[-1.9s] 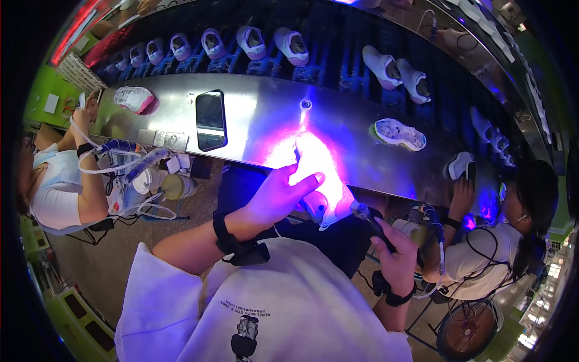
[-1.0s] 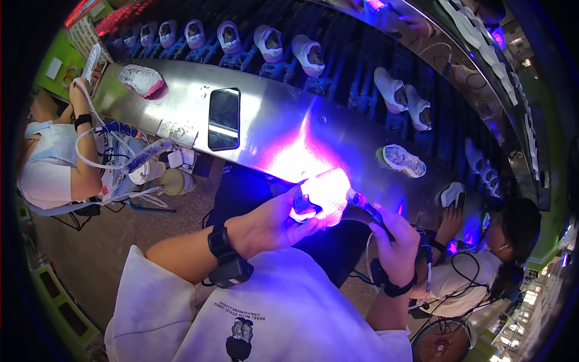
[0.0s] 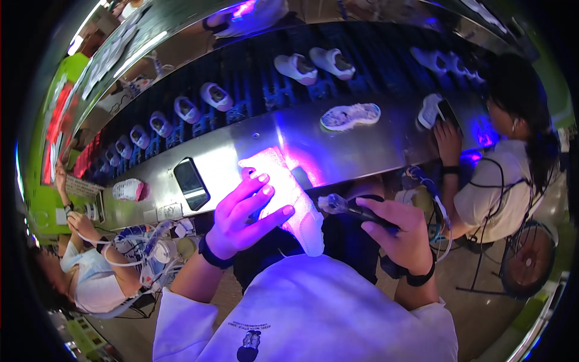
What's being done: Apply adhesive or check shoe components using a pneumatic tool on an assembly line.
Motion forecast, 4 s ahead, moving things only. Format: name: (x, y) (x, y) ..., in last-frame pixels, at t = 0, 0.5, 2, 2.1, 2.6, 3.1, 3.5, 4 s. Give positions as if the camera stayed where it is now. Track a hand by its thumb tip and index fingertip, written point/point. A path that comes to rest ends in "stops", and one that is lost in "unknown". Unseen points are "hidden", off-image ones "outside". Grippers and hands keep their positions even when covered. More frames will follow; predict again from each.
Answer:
white sneaker with pink heel: (288, 199) (304, 196) (295, 192) (299, 192) (325, 183) (304, 158) (256, 93) (245, 90)
pneumatic glue brush with hose: (355, 210) (366, 219) (330, 223) (332, 232) (361, 197) (382, 165) (391, 165) (373, 134)
left hand: (278, 212)/(290, 210) (292, 211)/(311, 204) (277, 184)/(295, 176) (281, 178)/(299, 173) (305, 173)/(320, 167) (290, 144)/(298, 144) (256, 77)/(246, 83) (295, 60)/(288, 57)
right hand: (364, 228)/(361, 199) (372, 233)/(368, 211) (363, 224)/(343, 214) (356, 239)/(341, 226) (376, 215)/(379, 182) (382, 177)/(385, 156) (390, 183)/(392, 175) (372, 148)/(370, 141)

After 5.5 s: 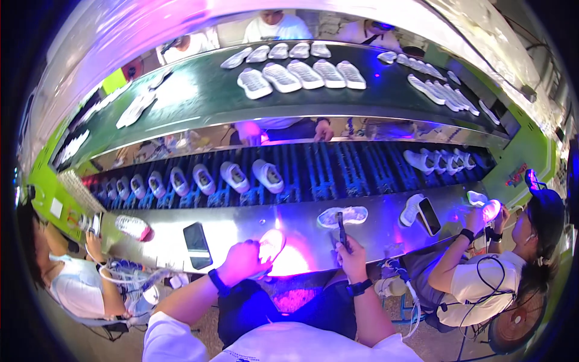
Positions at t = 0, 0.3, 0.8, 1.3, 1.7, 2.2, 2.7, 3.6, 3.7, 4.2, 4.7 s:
white sneaker with pink heel: (270, 247) (273, 270) (280, 293) (290, 281) (296, 277) (284, 276) (279, 282) (286, 283) (281, 284) (277, 282) (284, 266)
pneumatic glue brush with hose: (343, 233) (338, 256) (332, 269) (341, 297) (343, 290) (339, 299) (331, 296) (335, 274) (332, 277) (326, 290) (340, 291)
left hand: (271, 266)/(257, 247) (278, 285)/(275, 254) (277, 300)/(290, 293) (284, 291)/(298, 282) (287, 286)/(301, 276) (278, 285)/(290, 267) (272, 291)/(280, 268) (293, 302)/(293, 275) (291, 301)/(292, 280) (285, 285)/(288, 280) (291, 269)/(290, 265)
right hand: (337, 245)/(337, 237) (335, 272)/(339, 251) (333, 283)/(331, 263) (339, 310)/(336, 292) (344, 300)/(341, 284) (336, 310)/(332, 297) (336, 306)/(332, 289) (336, 286)/(331, 271) (334, 288)/(328, 271) (328, 301)/(325, 286) (344, 302)/(341, 287)

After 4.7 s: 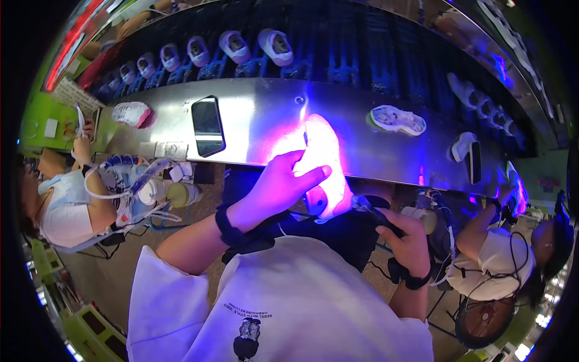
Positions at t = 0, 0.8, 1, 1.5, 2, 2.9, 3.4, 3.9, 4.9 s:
white sneaker with pink heel: (324, 169) (305, 179) (300, 180) (310, 196) (348, 179) (331, 151) (334, 161) (366, 140) (302, 48)
pneumatic glue brush with hose: (376, 214) (366, 190) (359, 187) (358, 203) (406, 170) (389, 193) (388, 190) (404, 199) (420, 137)
left hand: (324, 172)/(320, 164) (286, 161)/(305, 168) (284, 166)/(309, 173) (291, 170)/(316, 178) (332, 209)/(335, 162) (323, 180)/(327, 134) (307, 176)/(328, 178) (335, 159)/(360, 159) (297, 99)/(303, 99)
right hand: (377, 230)/(378, 209) (374, 208)/(371, 181) (368, 205)/(364, 177) (355, 212)/(357, 190) (403, 188)/(412, 162) (386, 207)/(388, 191) (388, 211)/(394, 178) (396, 216)/(399, 192) (415, 158)/(419, 141)

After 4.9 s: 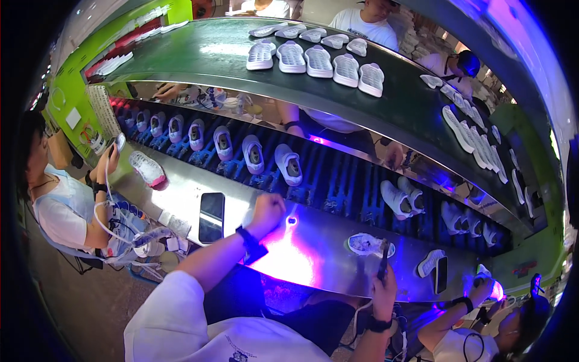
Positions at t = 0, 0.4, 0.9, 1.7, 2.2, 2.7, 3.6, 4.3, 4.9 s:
pneumatic glue brush with hose: (384, 260) (396, 267) stops
left hand: (278, 210)/(283, 211) (276, 229)/(280, 235) (285, 231)/(289, 236) (294, 243)/(298, 247) (318, 254)/(317, 252) (320, 256)/(318, 254) (320, 254)/(319, 254) (321, 249)/(318, 250) (332, 245)/(321, 251)
right hand: (375, 279)/(383, 263) (376, 303)/(402, 283) unknown

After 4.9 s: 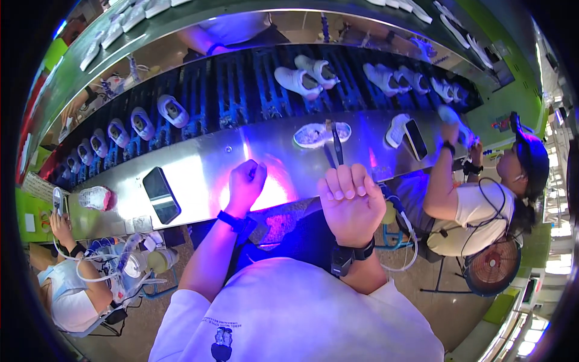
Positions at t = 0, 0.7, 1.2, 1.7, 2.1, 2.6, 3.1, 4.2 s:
left hand: (262, 165)/(257, 177) (269, 167)/(262, 178) (274, 171)/(265, 180) (276, 171)/(269, 178) (281, 168)/(272, 179) (285, 169)/(276, 176) (291, 167)/(281, 177) (299, 166)/(287, 173)
right hand: (372, 179)/(363, 193) (319, 176)/(330, 184) (293, 160)/(298, 167) (296, 160)/(295, 166) (293, 161)/(288, 162) (289, 167)/(282, 167) (294, 166)/(287, 165) (301, 166)/(299, 166)

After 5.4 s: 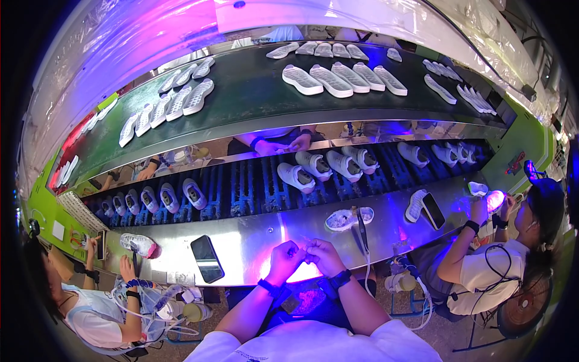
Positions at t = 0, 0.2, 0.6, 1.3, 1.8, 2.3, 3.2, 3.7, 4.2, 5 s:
left hand: (306, 249)/(297, 254) (305, 248)/(297, 254) (309, 248)/(299, 253) (313, 247)/(304, 253) (313, 244)/(306, 251) (317, 245)/(308, 251) (321, 245)/(313, 249) (325, 244)/(317, 249) (327, 242)/(320, 250) (329, 239)/(327, 244)
right hand: (309, 249)/(307, 249) (310, 249)/(308, 248) (312, 249)/(310, 248) (316, 247)/(313, 247) (317, 243)/(314, 244) (320, 243)/(316, 244) (325, 243)/(322, 244) (328, 243)/(326, 243) (332, 240)/(328, 241) (339, 242)/(338, 243)

